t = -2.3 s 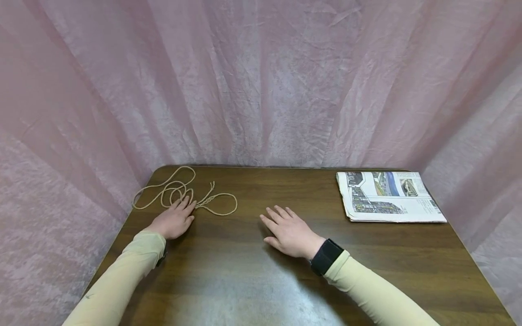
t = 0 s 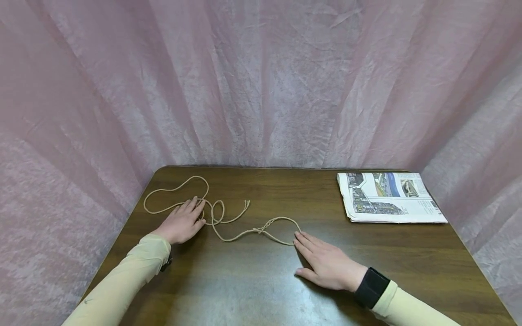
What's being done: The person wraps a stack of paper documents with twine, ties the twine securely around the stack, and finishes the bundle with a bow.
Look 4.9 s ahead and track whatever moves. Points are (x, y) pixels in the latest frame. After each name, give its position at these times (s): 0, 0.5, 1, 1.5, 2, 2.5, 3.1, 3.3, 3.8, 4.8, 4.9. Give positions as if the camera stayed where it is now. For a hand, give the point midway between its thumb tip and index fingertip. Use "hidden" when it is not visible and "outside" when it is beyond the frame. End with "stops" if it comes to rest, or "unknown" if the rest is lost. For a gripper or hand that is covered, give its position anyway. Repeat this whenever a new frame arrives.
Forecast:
beige twine: (217, 214) (227, 215) (244, 222) (247, 226) (269, 232) (269, 230) (276, 232) (275, 233) (260, 228) (267, 240) (267, 239)
left hand: (204, 210) (207, 221) (229, 233) (215, 222) (196, 220) (178, 218) (266, 219) (263, 221) (224, 195) unknown
right hand: (292, 254) (326, 250) (288, 245) (299, 256) (341, 257) (359, 253) (315, 248) (319, 253) (338, 250) (358, 256) (351, 260)

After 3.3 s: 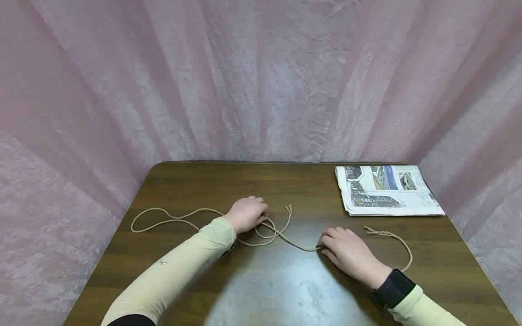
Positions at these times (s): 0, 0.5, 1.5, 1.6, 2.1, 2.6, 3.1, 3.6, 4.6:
beige twine: (272, 228) (257, 223) (265, 235) (265, 235) (275, 237) (278, 240) (282, 239) (285, 233) (285, 228)
left hand: (261, 217) (221, 191) unknown
right hand: (317, 247) (336, 244) (356, 250) (349, 254) (358, 249) (370, 240) (347, 254) (378, 239) (387, 234)

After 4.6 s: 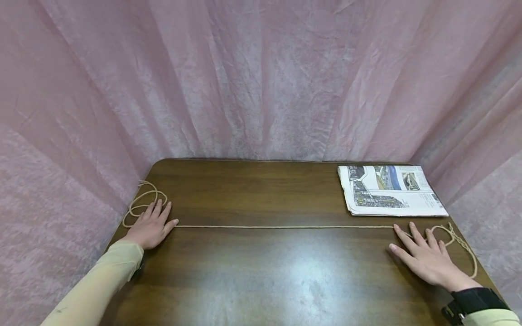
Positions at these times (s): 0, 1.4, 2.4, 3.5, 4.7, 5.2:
beige twine: (287, 227) (293, 232) (294, 221) (292, 221) (293, 222) (323, 224)
left hand: (173, 211) (205, 229) (201, 223) (197, 225) (198, 226) (203, 217)
right hand: (390, 234) (378, 238) unknown

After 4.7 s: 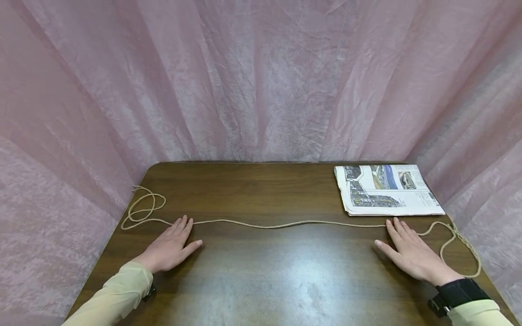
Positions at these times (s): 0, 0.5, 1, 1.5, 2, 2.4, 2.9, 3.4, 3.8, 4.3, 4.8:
beige twine: (290, 225) (320, 227) stops
stack of folded newspapers: (388, 190) (388, 190) (388, 190) (388, 190) (377, 189) (380, 190) (341, 189) (318, 190) (318, 190) (320, 190) (319, 186)
left hand: (194, 230) (199, 221) (269, 214) (317, 221) (309, 218) (322, 214) (287, 200) (268, 192) (272, 191) (277, 193) (278, 193)
right hand: (379, 230) (388, 222) (406, 195) (405, 197) (392, 199) (394, 199) (356, 199) (342, 193) (361, 186) (356, 191) (347, 187)

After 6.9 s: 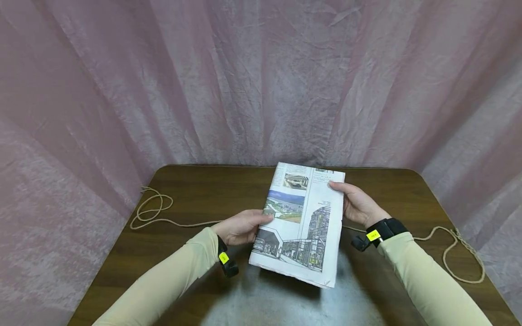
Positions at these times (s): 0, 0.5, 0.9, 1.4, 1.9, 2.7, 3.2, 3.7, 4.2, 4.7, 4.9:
stack of folded newspapers: (301, 220) (295, 217) (295, 223) (291, 227) stops
left hand: (274, 217) (268, 215) (265, 225) (259, 224) (260, 221) (265, 230) (265, 227) unknown
right hand: (322, 184) (313, 210) (313, 215) (310, 219) (310, 218) (306, 233) (304, 231) (304, 230) (298, 227) (262, 227) (246, 231)

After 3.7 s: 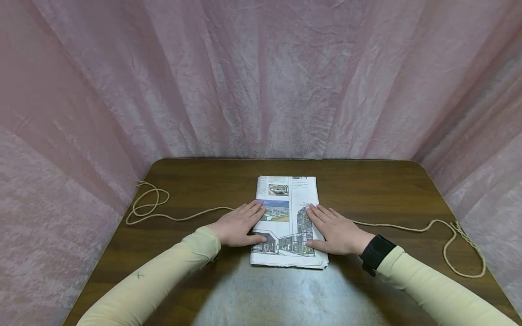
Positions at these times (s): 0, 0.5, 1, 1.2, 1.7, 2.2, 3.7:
beige twine: (228, 208) (228, 208) (228, 208) (228, 208) (232, 210) (234, 209) (248, 217)
right hand: (304, 226) (297, 223) (260, 224) (244, 228) (234, 231) unknown

